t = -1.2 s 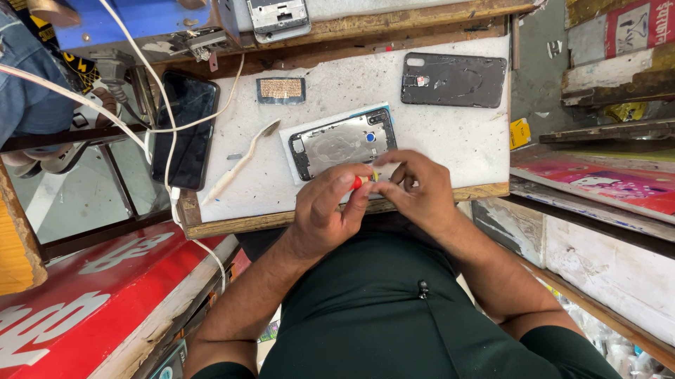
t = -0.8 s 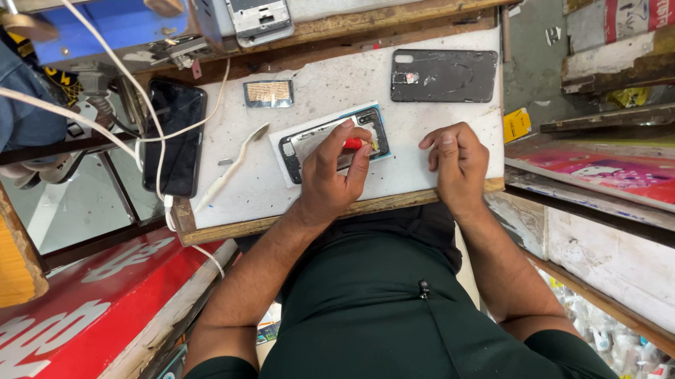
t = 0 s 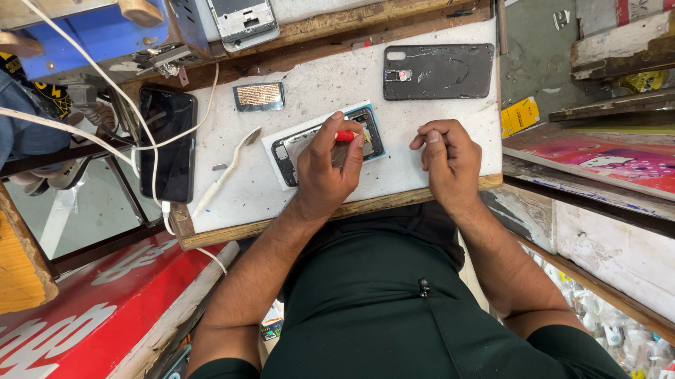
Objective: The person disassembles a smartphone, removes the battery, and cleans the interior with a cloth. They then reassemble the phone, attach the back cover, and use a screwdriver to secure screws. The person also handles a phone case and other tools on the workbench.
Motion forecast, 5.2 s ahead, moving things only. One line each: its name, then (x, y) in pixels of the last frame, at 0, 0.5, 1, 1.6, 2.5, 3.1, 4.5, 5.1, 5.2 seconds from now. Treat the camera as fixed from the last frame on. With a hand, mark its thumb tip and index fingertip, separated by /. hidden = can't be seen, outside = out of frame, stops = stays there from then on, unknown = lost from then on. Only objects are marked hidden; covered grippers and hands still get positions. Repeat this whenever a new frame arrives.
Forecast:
small red-handled screwdriver: (347, 136) hidden hidden hidden hidden hidden (306, 198) stops
left hand: (361, 138)/(339, 116) (378, 145)/(378, 125) (374, 150)/(401, 125) (389, 140)/(414, 117) (383, 152)/(402, 127) (363, 144)/(357, 132) (314, 203)/(279, 190) (317, 202)/(285, 200) (317, 201)/(284, 196)
right hand: (433, 132)/(423, 131) (430, 133)/(420, 132) (460, 67)/(467, 53) (479, 53)/(482, 60) (459, 109)/(463, 103) (432, 103)/(438, 98) (332, 201)/(341, 187) stops

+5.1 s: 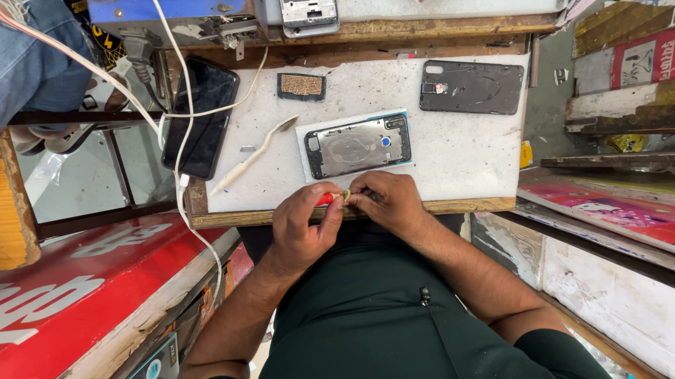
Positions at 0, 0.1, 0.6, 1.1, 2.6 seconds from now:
small red-handled screwdriver: (331, 198) (330, 197) (321, 194) (315, 190) (305, 145)
left hand: (341, 199)/(319, 189) (341, 198)/(317, 185) (336, 196)/(301, 177) (331, 185)/(297, 179) (309, 151)/(306, 125)
right hand: (345, 201)/(355, 190) (345, 201)/(354, 191) (348, 200)/(359, 191) (344, 203)/(353, 175) (329, 182)/(326, 143)

